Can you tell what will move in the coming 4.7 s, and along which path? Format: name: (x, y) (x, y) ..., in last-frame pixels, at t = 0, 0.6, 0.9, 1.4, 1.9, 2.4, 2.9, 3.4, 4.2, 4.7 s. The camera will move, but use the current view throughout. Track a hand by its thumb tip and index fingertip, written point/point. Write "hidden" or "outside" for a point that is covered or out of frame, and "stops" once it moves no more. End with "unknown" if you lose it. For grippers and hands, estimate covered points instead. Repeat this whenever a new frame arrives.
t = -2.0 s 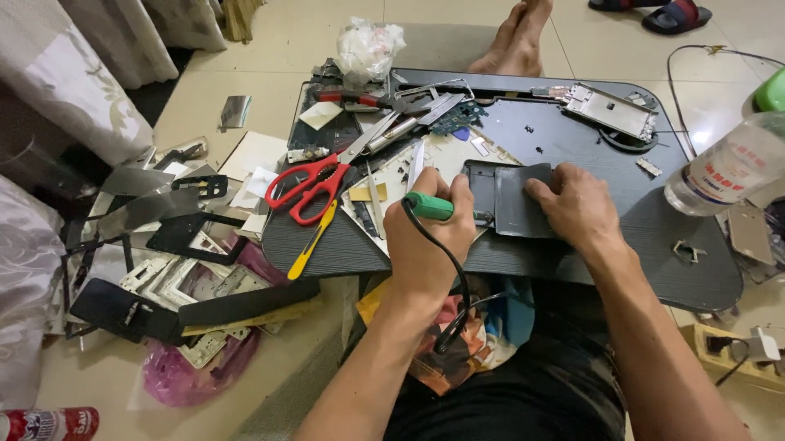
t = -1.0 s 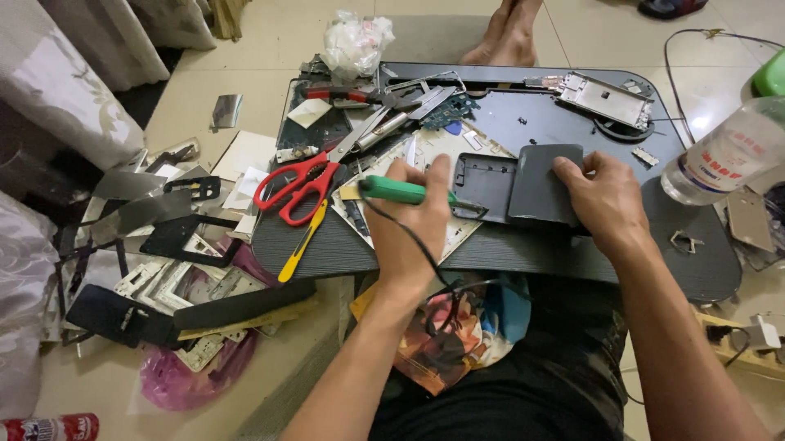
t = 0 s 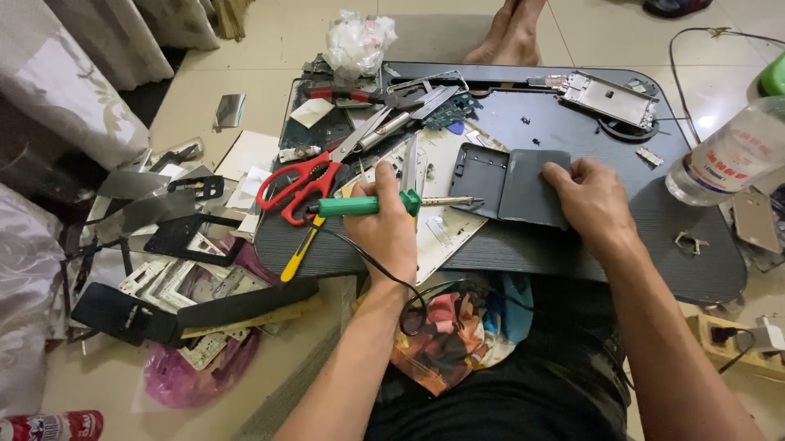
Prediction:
green-handled soldering iron: (395, 203) (389, 200) (390, 200) (390, 201) (394, 203) (394, 203) (400, 204) (412, 208) (415, 207) (421, 208)
left hand: (389, 165)/(396, 200) (372, 164)/(386, 198) (370, 164)/(384, 200) (371, 165)/(385, 202) (375, 164)/(387, 200) (377, 165)/(389, 201) (386, 165)/(395, 202) (409, 170)/(408, 209) (415, 170)/(412, 208) (419, 169)/(416, 210)

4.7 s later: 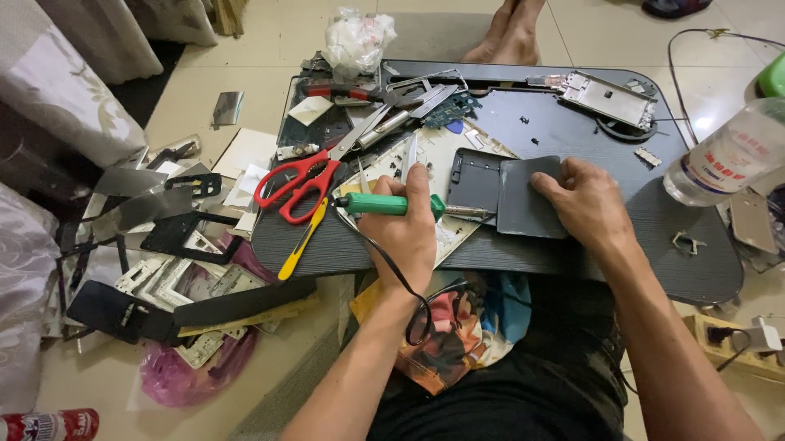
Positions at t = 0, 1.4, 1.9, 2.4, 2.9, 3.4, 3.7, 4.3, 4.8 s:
flat dark gray plastic sheet: (531, 196) (533, 195) (554, 191) (545, 194) (532, 192) stops
left hand: (418, 167)/(415, 208) (395, 164)/(399, 203) stops
right hand: (540, 176)/(553, 190) (534, 177)/(552, 195) (568, 170)/(573, 182) (558, 175)/(567, 190) (539, 174)/(552, 190) stops

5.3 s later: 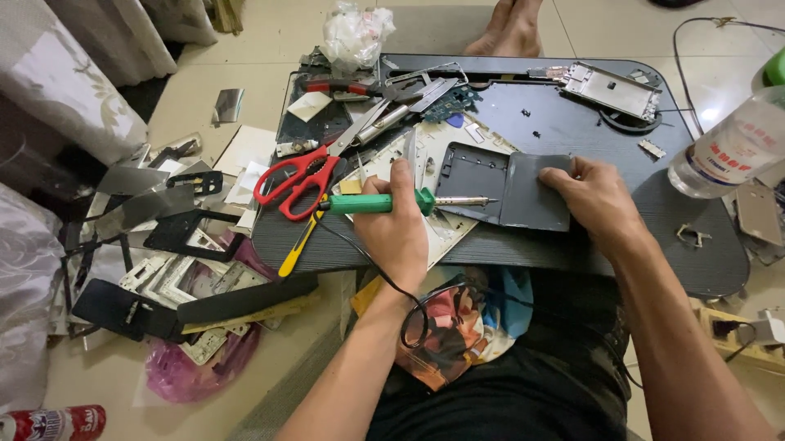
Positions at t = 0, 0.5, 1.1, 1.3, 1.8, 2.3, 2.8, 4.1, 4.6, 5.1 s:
green-handled soldering iron: (411, 202) (411, 202) (408, 200) (407, 200) (409, 203) (412, 204) (413, 204) (417, 199) (422, 194) (399, 186)
left hand: (401, 164)/(403, 205) (402, 165)/(404, 205) (396, 162)/(402, 203) (398, 162)/(402, 203) (402, 165)/(405, 205) (404, 165)/(406, 205) (406, 166)/(407, 205) (418, 165)/(420, 203) (430, 159)/(429, 200) (393, 144)/(396, 185)

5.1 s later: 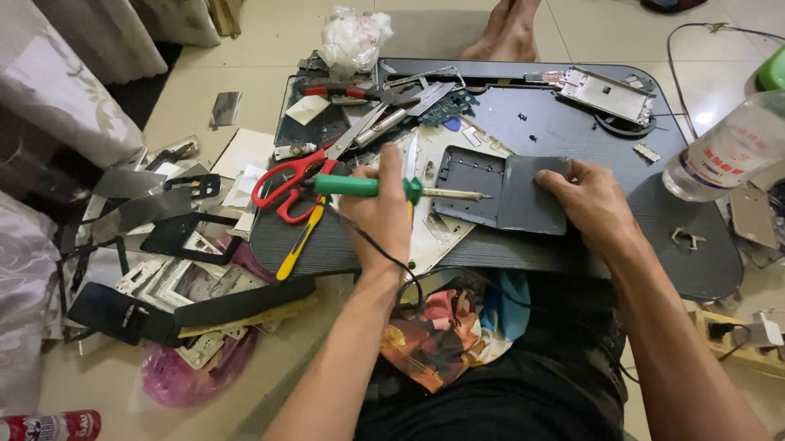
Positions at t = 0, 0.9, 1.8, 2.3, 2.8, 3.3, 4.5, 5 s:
green-handled soldering iron: (399, 190) (408, 200) (407, 197) (407, 197) (408, 198) (416, 201) (420, 202) (422, 205)
left hand: (393, 149)/(396, 189) (400, 162)/(402, 206) (398, 161)/(400, 204) (400, 160)/(402, 203) (401, 161)/(403, 204) (411, 165)/(413, 207) (422, 166)/(418, 207) (426, 173)/(423, 211)
right hand: (541, 174)/(551, 191) (556, 181)/(562, 198) (547, 181)/(555, 196) stops

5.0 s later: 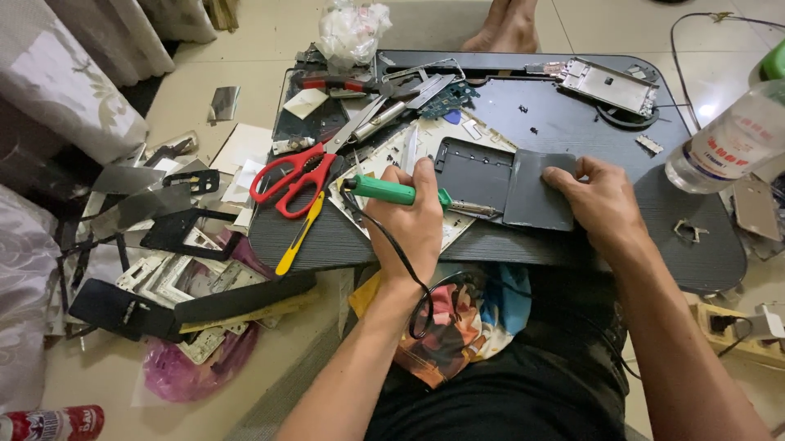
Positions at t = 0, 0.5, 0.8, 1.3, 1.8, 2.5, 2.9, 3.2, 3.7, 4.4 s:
left hand: (424, 164)/(422, 204) (432, 166)/(426, 202) (432, 166)/(426, 202) (396, 153)/(402, 192) (398, 158)/(404, 198) (400, 158)/(405, 198) (402, 158)/(407, 198) (407, 159)/(411, 200) (419, 158)/(419, 202) (423, 159)/(421, 203)
right hand: (547, 172)/(556, 188) (546, 174)/(555, 190) (546, 175)/(554, 191) (543, 169)/(553, 181) (564, 170)/(565, 185) (560, 173)/(566, 186) stops

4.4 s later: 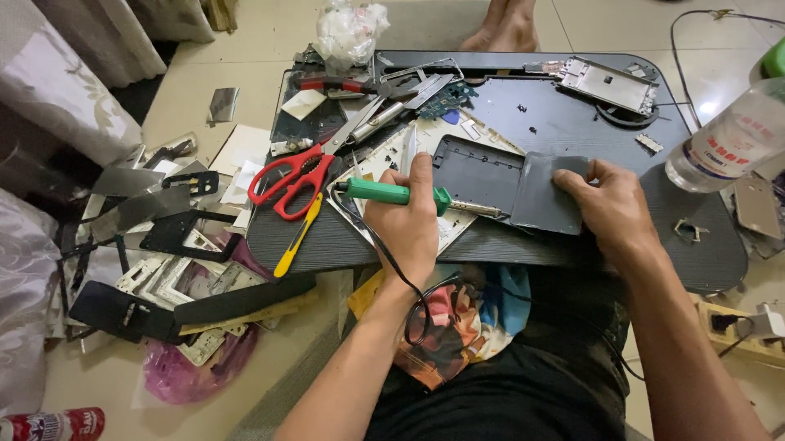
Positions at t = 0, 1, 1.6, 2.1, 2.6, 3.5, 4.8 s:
flat dark gray plastic sheet: (549, 192) (550, 192) (550, 193) (549, 194) (569, 197) (571, 201) (564, 203)
left hand: (422, 161)/(420, 204) (429, 168)/(425, 204) (430, 166)/(425, 203) (407, 162)/(410, 203) (405, 159)/(407, 200) (408, 160)/(409, 202) (415, 160)/(414, 203)
right hand: (557, 176)/(561, 185) (557, 176)/(567, 191) (557, 175)/(565, 189) (558, 175)/(564, 188) (582, 175)/(583, 188) (587, 178)/(586, 193) (573, 184)/(572, 191)

